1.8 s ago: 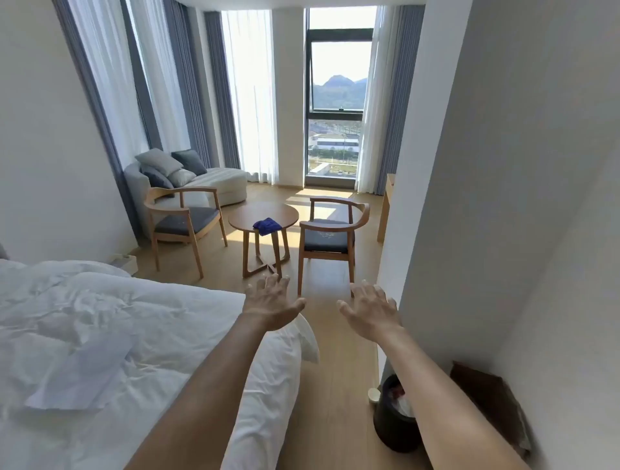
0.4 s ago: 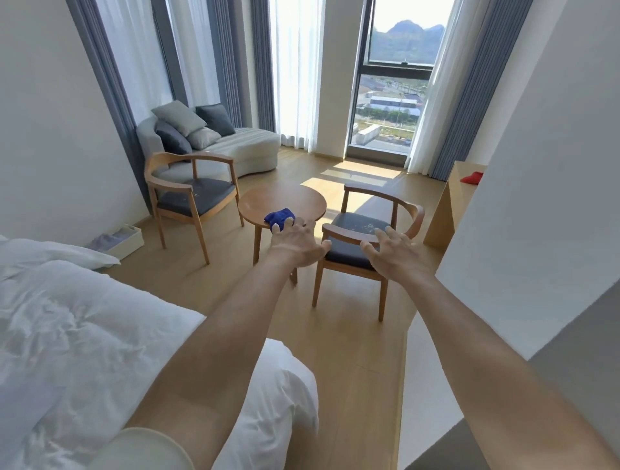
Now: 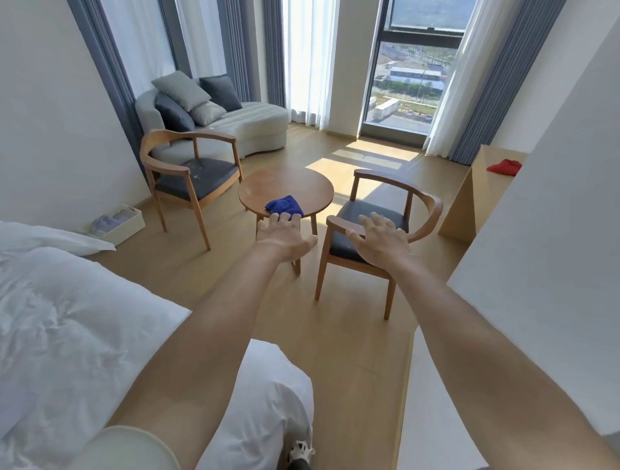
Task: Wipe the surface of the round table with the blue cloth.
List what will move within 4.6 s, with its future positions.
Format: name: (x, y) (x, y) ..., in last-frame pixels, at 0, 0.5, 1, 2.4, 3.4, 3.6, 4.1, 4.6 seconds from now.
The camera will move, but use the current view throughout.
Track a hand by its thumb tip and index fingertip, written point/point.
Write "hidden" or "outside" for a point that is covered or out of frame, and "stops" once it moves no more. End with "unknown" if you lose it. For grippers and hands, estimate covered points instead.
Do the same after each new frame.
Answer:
blue cloth: (284, 205) (284, 205) (284, 205) (284, 205) (284, 208) (280, 203) (271, 202) (309, 200)
left hand: (313, 236)/(298, 219) (306, 174)/(292, 163) (292, 154)/(278, 143) (265, 163)/(258, 157) (261, 197)/(254, 191) (254, 194)/(246, 191) (253, 191)/(244, 191) (271, 194)/(267, 194)
right hand: (350, 229)/(360, 214) (332, 168)/(340, 157) (316, 144)/(321, 137) (274, 169)/(279, 166) (272, 212)/(280, 204) (268, 206)/(276, 198) (264, 205)/(265, 200) (298, 200)/(307, 197)

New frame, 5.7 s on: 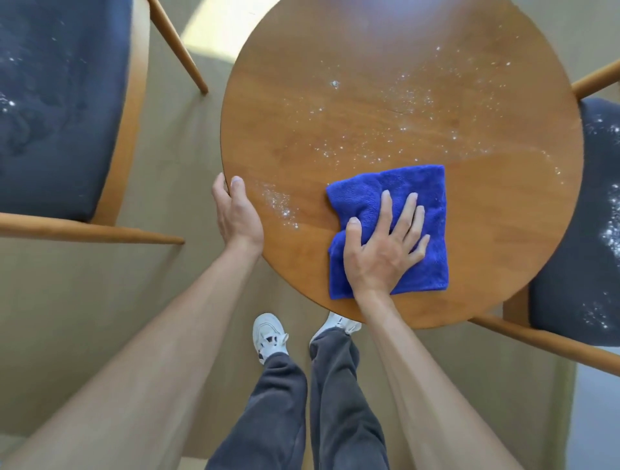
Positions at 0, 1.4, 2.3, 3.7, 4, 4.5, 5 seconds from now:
blue cloth: (388, 231) (504, 196) (271, 199) (507, 178) (379, 161) (260, 202) (310, 254)
left hand: (234, 179)/(220, 172) (231, 180)/(228, 177) (183, 238)/(215, 228) (220, 190)/(243, 175) (207, 199)/(234, 190) (169, 226)/(190, 219) (214, 213)/(229, 210)
right hand: (356, 219)/(386, 196) (473, 173)/(514, 157) (228, 208)/(247, 169) (469, 159)/(507, 143) (334, 156)/(364, 127) (231, 215)/(228, 182) (287, 273)/(278, 238)

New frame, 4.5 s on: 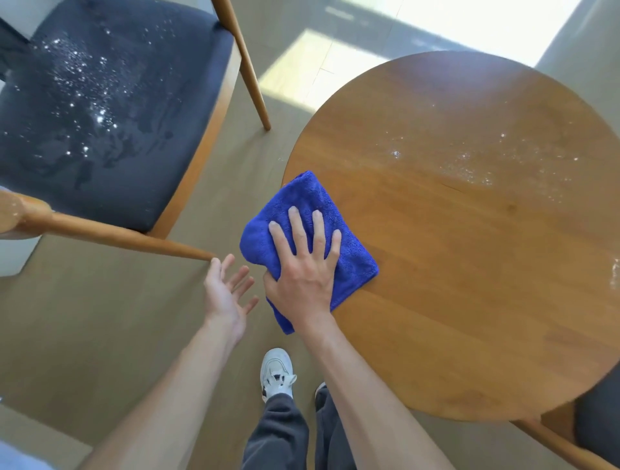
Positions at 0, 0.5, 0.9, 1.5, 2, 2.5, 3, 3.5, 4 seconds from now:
blue cloth: (305, 251) (344, 310) (392, 339) (387, 329) (406, 319) (532, 320) (438, 264) (353, 277) (304, 209)
left hand: (217, 256)/(236, 251) (260, 252)/(273, 251) (305, 261)/(321, 264) (309, 274)/(315, 276) (283, 231)/(294, 234) (278, 213)/(292, 213) (285, 253)/(283, 261) (252, 252)/(284, 248) (252, 245)/(285, 244)
right hand: (276, 259)/(280, 226) (316, 325)/(315, 288) (362, 364)/(362, 324) (351, 350)/(358, 314) (376, 326)/(386, 292) (495, 298)/(529, 282) (401, 242)/(438, 224) (311, 288)/(324, 250) (270, 213)/(273, 185)

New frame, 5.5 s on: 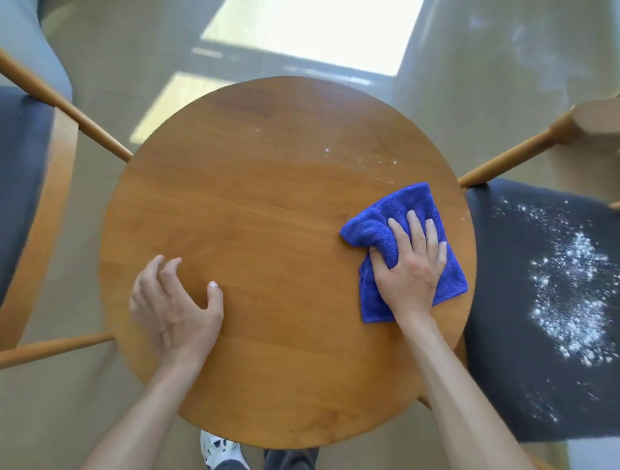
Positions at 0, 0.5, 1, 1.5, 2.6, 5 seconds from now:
blue cloth: (407, 254) (448, 274) (358, 210) (318, 199) (418, 205) (266, 163)
left hand: (211, 283)/(176, 263) (267, 308)/(249, 283) (272, 315)/(255, 289) (288, 290)/(264, 266) (308, 297)/(301, 258) (145, 181)/(138, 170)
right hand: (375, 246)/(393, 223) (433, 251)/(466, 239) (318, 194)/(349, 169) (298, 208)/(299, 176) (390, 185)/(423, 170) (235, 156)/(262, 133)

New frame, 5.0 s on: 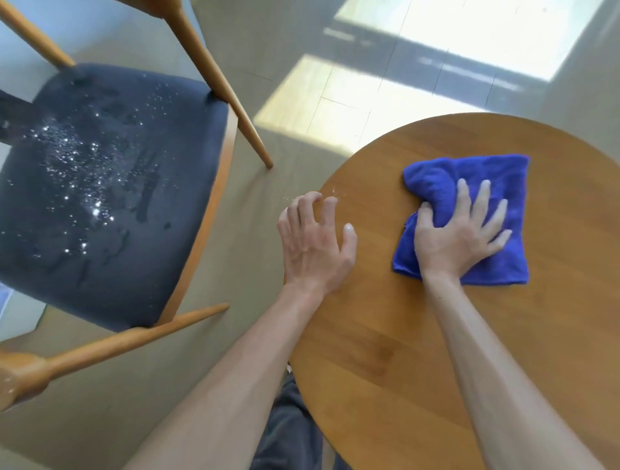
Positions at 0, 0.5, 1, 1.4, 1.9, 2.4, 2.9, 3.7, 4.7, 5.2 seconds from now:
blue cloth: (463, 220) (294, 256) (293, 288) (436, 234) (521, 308) (544, 287) (544, 297) (608, 278) outside outside
left hand: (346, 225)/(332, 207) (295, 201)/(282, 182) (341, 181)/(325, 161) (346, 200)/(331, 179) (399, 236)/(384, 214) (525, 233)/(506, 267) (574, 251)/(580, 230) (586, 232)/outside outside outside
right hand: (429, 205)/(462, 183) (260, 252)/(269, 231) (280, 286)/(281, 280) (430, 233)/(430, 198) (495, 305)/(516, 275) (514, 312)/(535, 270) (532, 344)/(564, 295) outside outside outside

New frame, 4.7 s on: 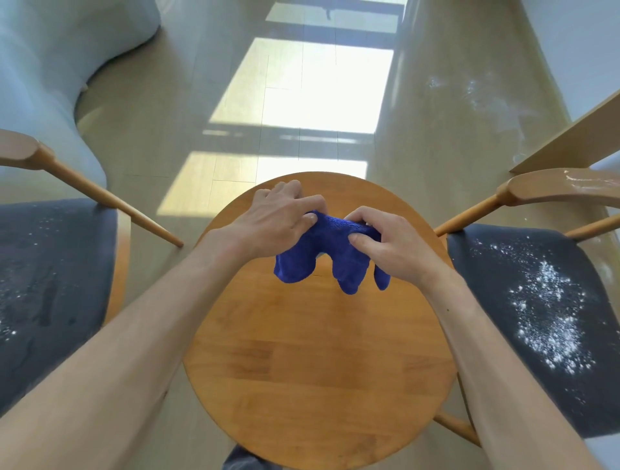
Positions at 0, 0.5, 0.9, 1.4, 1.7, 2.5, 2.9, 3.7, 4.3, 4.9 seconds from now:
blue cloth: (331, 247) (334, 252) (325, 252) (332, 258) (333, 257) (339, 295) (338, 301) (255, 270) (311, 228) (446, 295)
left hand: (311, 209)/(323, 216) (311, 218)/(322, 223) (319, 241)/(319, 228) (304, 237)/(304, 230) (297, 214)/(296, 207) (287, 323)/(297, 316) (273, 290)/(280, 291) (170, 263)/(178, 272) (228, 242)/(212, 234) (263, 229)/(248, 221)
right hand: (354, 233)/(340, 233) (362, 239)/(331, 235) (343, 245)/(329, 207) (358, 245)/(341, 243) (348, 233)/(338, 229) (346, 330)/(332, 314) (298, 293)/(340, 263) (215, 282)/(226, 246) (281, 234)/(289, 206) (439, 287)/(461, 272)

